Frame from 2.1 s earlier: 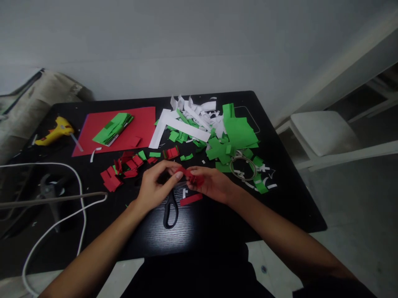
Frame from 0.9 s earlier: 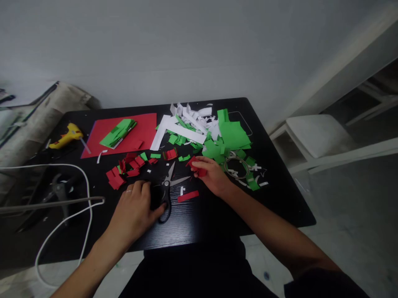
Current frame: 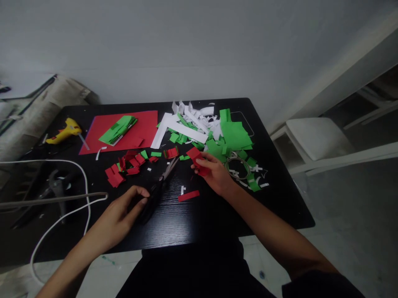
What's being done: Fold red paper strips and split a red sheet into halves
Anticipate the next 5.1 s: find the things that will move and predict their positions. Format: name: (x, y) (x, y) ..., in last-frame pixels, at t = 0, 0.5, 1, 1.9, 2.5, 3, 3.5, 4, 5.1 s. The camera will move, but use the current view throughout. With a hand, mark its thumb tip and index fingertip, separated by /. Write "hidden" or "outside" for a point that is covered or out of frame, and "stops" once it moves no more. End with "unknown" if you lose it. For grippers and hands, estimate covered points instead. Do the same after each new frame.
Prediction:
black-handled scissors: (159, 184) (165, 187) (171, 183) stops
creased red paper piece: (198, 161) (195, 163) (192, 165) stops
left hand: (146, 200)/(148, 197) (159, 204)/(151, 194) (166, 200)/(158, 192) (167, 198)/(159, 191) (167, 198)/(159, 191) (167, 199)/(161, 193) (168, 200)/(161, 194) (168, 200)/(162, 195) (164, 202)/(162, 197)
right hand: (196, 160)/(197, 155) (193, 164)/(196, 156) (190, 167)/(198, 160) stops

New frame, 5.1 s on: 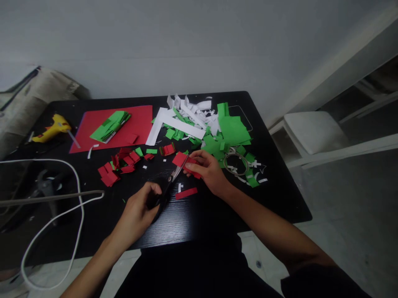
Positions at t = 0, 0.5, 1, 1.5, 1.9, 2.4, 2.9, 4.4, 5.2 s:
black-handled scissors: (169, 182) (160, 175) (153, 172) (160, 170) (171, 167) (166, 167) (162, 163) (171, 186) (175, 183)
creased red paper piece: (185, 163) (188, 165) (184, 163) (181, 167) (180, 168) (183, 175) (185, 169) (189, 159) (186, 162)
left hand: (161, 201)/(159, 195) (162, 192)/(149, 187) (160, 187)/(153, 176) (166, 186)/(157, 170) (179, 182)/(165, 164) (176, 183)/(165, 165) (169, 174)/(158, 165) (169, 204)/(167, 190) (175, 197)/(170, 186)
right hand: (185, 165)/(191, 158) (188, 160)/(188, 156) (184, 168)/(186, 162) (183, 172)/(182, 155) (181, 175)/(182, 160) (183, 185)/(178, 163) (182, 173)/(184, 163) (193, 158)/(197, 151) (188, 163)/(193, 156)

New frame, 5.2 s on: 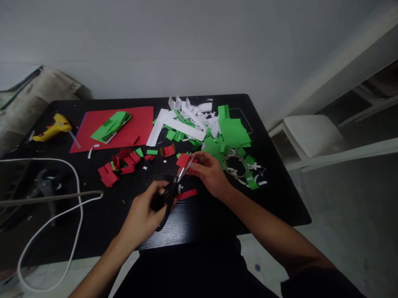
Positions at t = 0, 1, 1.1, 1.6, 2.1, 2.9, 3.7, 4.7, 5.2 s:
black-handled scissors: (175, 184) (175, 183) (175, 183) (174, 183) (174, 183) (161, 172) (158, 174) (159, 171) (160, 170)
creased red paper piece: (186, 163) (186, 164) (186, 164) (185, 164) (185, 163) (185, 168) (185, 166) (182, 172) (181, 174)
left hand: (175, 198)/(170, 187) (175, 198)/(171, 188) (174, 198)/(171, 188) (173, 198)/(170, 188) (172, 199)/(169, 188) (164, 187)/(156, 182) (153, 180)/(153, 173) (181, 169)/(178, 170) (178, 170)/(179, 169)
right hand: (189, 164)/(193, 158) (188, 164)/(193, 158) (188, 164)/(193, 158) (188, 164)/(192, 159) (188, 164)/(193, 159) (188, 163)/(191, 159) (190, 162)/(183, 163) (183, 172)/(185, 170) (183, 171)/(185, 169)

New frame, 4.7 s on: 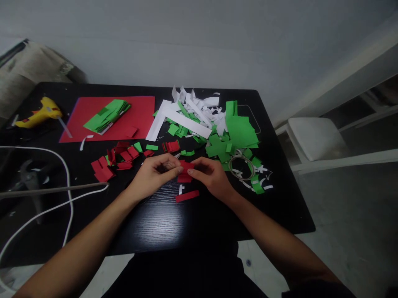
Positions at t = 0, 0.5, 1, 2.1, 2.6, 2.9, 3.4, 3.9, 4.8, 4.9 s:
right hand: (186, 172)/(188, 169) (187, 171)/(188, 169) (186, 172)/(188, 168) (185, 171)/(185, 170) (186, 170)/(184, 167) (181, 180)/(181, 173) (184, 172)/(186, 166) (186, 168)/(186, 167) (180, 179)/(179, 169) (181, 179)/(179, 169)

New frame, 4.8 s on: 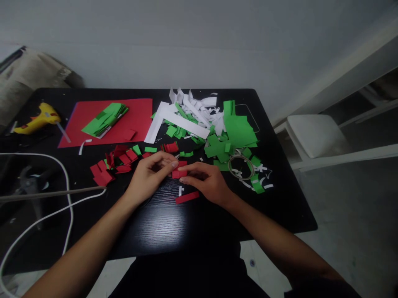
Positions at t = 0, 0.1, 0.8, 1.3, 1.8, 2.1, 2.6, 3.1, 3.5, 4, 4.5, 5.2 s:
creased red paper piece: (180, 171) (180, 170) (185, 161) (186, 161) (184, 161) (185, 161) (185, 165) stops
left hand: (181, 163)/(177, 163) (180, 162)/(178, 163) (181, 170)/(181, 166) (183, 168)/(181, 169) (186, 168)/(175, 162) (186, 168)/(174, 161) (186, 169)/(183, 160) (180, 166)/(185, 167) (183, 168)/(180, 158) (185, 168)/(182, 163) stops
right hand: (180, 181)/(178, 171) (180, 181)/(178, 171) (184, 174)/(183, 164) (184, 172)/(187, 169) (186, 169)/(192, 159) (186, 168)/(191, 160) (187, 169)/(187, 164) (190, 165)/(188, 165) (185, 170)/(188, 164) (187, 169)/(187, 166) (186, 168)/(187, 168) (184, 169)/(185, 170)

